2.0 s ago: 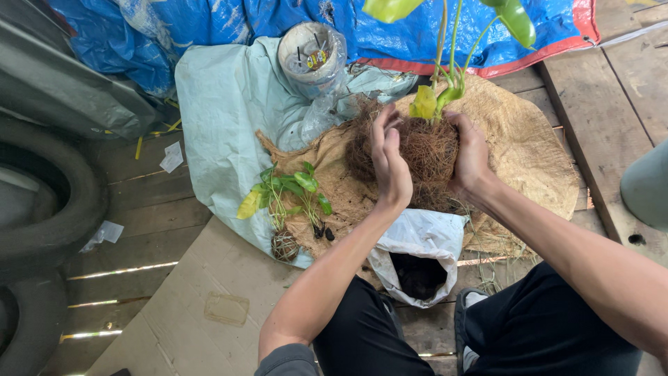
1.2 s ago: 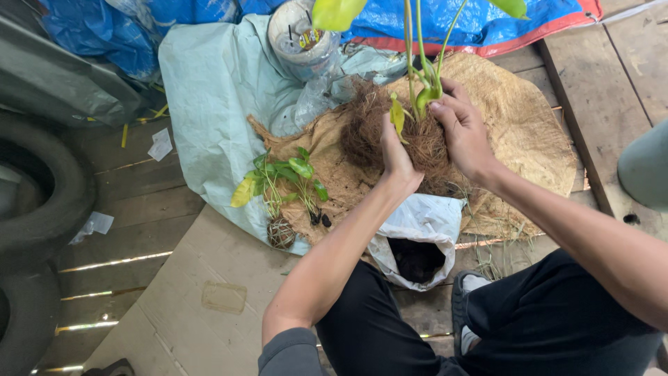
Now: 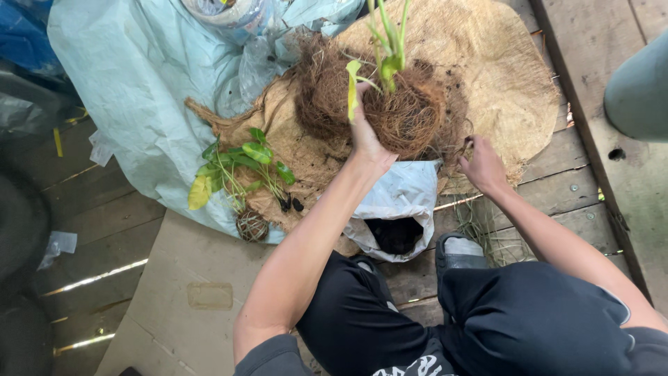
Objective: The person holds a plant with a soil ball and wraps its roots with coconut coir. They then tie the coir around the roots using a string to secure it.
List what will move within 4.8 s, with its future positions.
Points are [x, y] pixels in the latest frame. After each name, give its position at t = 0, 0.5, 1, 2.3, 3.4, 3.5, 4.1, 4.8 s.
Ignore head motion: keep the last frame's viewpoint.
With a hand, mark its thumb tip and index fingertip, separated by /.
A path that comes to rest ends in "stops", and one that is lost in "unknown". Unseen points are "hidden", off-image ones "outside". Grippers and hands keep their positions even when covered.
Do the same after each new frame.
leafy plant with coir-wrapped root ball: [403, 104] [391, 106] [371, 111] [340, 105] [346, 109] [349, 107] [298, 100] [280, 97]
thin pale green string: [475, 209] [481, 200] [471, 209] [361, 275] outside outside [369, 172] [403, 180]
left hand: [364, 84]/[397, 83] [354, 83]/[390, 84] [333, 89]/[371, 87] [288, 90]/[339, 79] [298, 84]/[343, 80] [299, 80]/[345, 77] [246, 93]/[289, 69] [229, 102]/[267, 70]
right hand: [460, 156]/[468, 143] [458, 143]/[459, 140] [464, 96]/[453, 94] [375, 70]/[365, 108] outside/[367, 42] outside/[365, 29] [400, 129]/[403, 122] [408, 165]/[417, 167]

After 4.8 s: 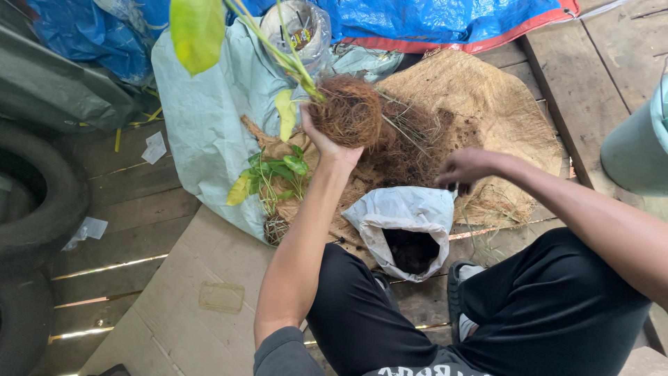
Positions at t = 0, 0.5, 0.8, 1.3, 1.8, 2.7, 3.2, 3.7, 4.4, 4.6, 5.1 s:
leafy plant with coir-wrapped root ball: [342, 107] [347, 110] [381, 117] [390, 118] [385, 114] [361, 111] [339, 112] [338, 117] [319, 121] [317, 118] [296, 125]
thin pale green string: [444, 172] [481, 84] [483, 121] [488, 141] [493, 136] [495, 134] [526, 70] [542, 82] [509, 77] [502, 80] [443, 113]
left hand: [301, 105]/[337, 84] [307, 101]/[343, 85] [344, 101]/[380, 96] [353, 97]/[402, 87] [345, 94]/[386, 89] [322, 93]/[360, 85] [299, 100]/[335, 85] [300, 104]/[333, 91] [280, 112]/[312, 95] [278, 110]/[309, 94] [258, 118]/[293, 103]
right hand: [436, 181]/[442, 187] [538, 39]/[513, 61] [501, 53]/[465, 84] [468, 61]/[441, 77] [442, 84]/[435, 69] [519, 70]/[508, 95] [613, 21]/[590, 32] [622, 40]/[605, 61] outside/[657, 51] outside/[655, 65] outside

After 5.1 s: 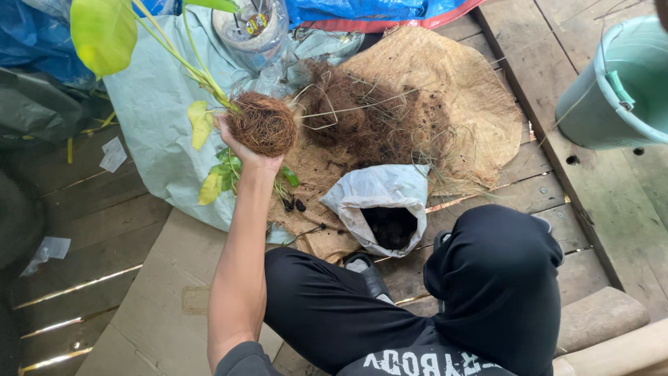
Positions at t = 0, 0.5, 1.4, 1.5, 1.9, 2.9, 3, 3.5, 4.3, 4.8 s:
leafy plant with coir-wrapped root ball: [258, 120] [246, 128] [326, 119] [323, 120] [309, 122] [339, 133] [340, 133] [352, 135] [379, 130] [353, 131]
thin pale green string: [407, 96] [377, 104] [394, 152] [388, 155] [412, 128] [384, 121] [386, 116] [393, 132] [411, 127] [411, 119]
left hand: [216, 116]/[251, 98] [204, 128]/[236, 106] [276, 102]/[327, 92] [275, 102]/[328, 91] [264, 105]/[312, 91] [308, 96]/[349, 103] [308, 97]/[346, 103] [320, 100]/[358, 111] [351, 100]/[373, 105] [324, 104]/[357, 112]
right hand: [634, 9]/[630, 12] [566, 50]/[584, 33] [370, 162]/[360, 162] [373, 151]/[364, 162] [488, 49]/[484, 63] [389, 117]/[387, 125] [396, 113]/[396, 123] [384, 119]/[373, 128] [403, 111]/[390, 118] [414, 107]/[415, 117]

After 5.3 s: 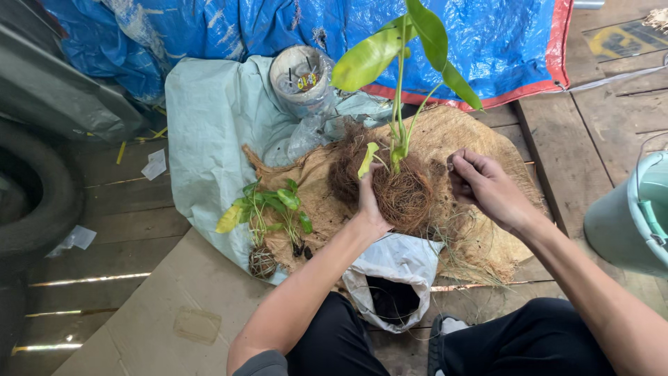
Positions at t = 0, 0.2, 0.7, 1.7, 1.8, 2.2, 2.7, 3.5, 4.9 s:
leafy plant with coir-wrapped root ball: [402, 186] [402, 181] [430, 164] [382, 166] [390, 161] [398, 170] [395, 171] [399, 172] [415, 180]
thin pale green string: [447, 183] [444, 177] [460, 167] [421, 239] [421, 241] [422, 234] [416, 219] [413, 202] [433, 189]
left hand: [379, 164]/[406, 175] [374, 162]/[406, 164] [395, 148]/[432, 149] [341, 162]/[371, 153] [345, 156]/[376, 148] [382, 175]/[391, 153] [392, 183]/[395, 166] [403, 182]/[398, 163] [412, 206]/[414, 176]
right hand: [455, 156]/[454, 174] [454, 157]/[451, 167] [476, 134]/[476, 137] [374, 197]/[395, 154] [389, 182]/[404, 150] [406, 184]/[416, 154] [395, 206]/[415, 160] [420, 202]/[421, 184] [449, 172]/[452, 167]

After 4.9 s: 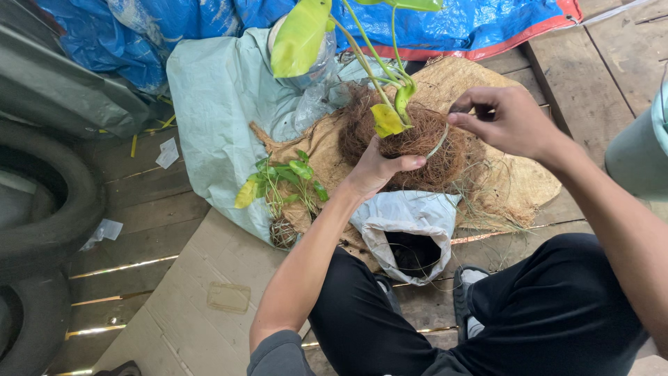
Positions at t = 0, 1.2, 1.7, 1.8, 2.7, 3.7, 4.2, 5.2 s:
leafy plant with coir-wrapped root ball: [420, 136] [425, 129] [401, 116] [397, 114] [396, 121] [436, 164] [442, 168] [411, 137]
thin pale green string: [439, 143] [438, 125] [411, 114] [406, 112] [414, 127] [456, 174] [459, 183] [424, 139]
left hand: [419, 162]/[418, 132] [426, 150]/[424, 132] [404, 129]/[399, 117] [400, 124]/[398, 119] [407, 144]/[402, 129] [436, 193]/[438, 142] [443, 202]/[434, 138] [416, 157]/[413, 114]
right hand: [455, 123]/[458, 118] [440, 125]/[425, 115] [420, 155]/[415, 160] [419, 160]/[418, 164] [432, 155]/[432, 150] [453, 141]/[456, 130] [449, 141]/[452, 134] [434, 155]/[436, 157]

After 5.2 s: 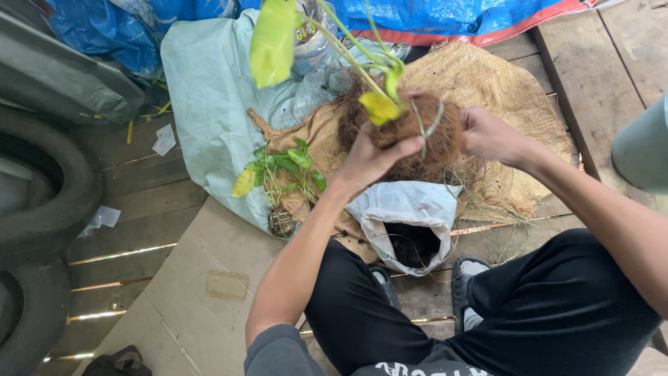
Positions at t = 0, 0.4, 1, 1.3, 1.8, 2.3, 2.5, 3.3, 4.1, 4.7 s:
leafy plant with coir-wrapped root ball: [415, 125] [407, 115] [417, 118] [436, 106] [444, 126] [392, 124] [385, 131] [411, 137] [406, 120] [396, 110]
thin pale green string: [429, 127] [418, 114] [429, 123] [443, 116] [444, 137] [423, 145] [430, 143] [436, 126] [424, 116] [404, 116]
left hand: [421, 146]/[418, 101] [410, 127]/[402, 106] [420, 139]/[404, 102] [406, 123]/[407, 96] [427, 153]/[427, 107] [363, 106]/[416, 111] [354, 107]/[409, 112] [398, 133]/[408, 128] [413, 115]/[402, 104] [383, 106]/[386, 99]
right hand: [439, 144]/[441, 146] [449, 124]/[447, 122] [425, 125]/[446, 143] [460, 94]/[473, 128] [472, 104]/[441, 115] [451, 96]/[431, 151] [429, 124]/[437, 153] [448, 121]/[446, 124] [435, 123]/[443, 122] [415, 143]/[419, 137]

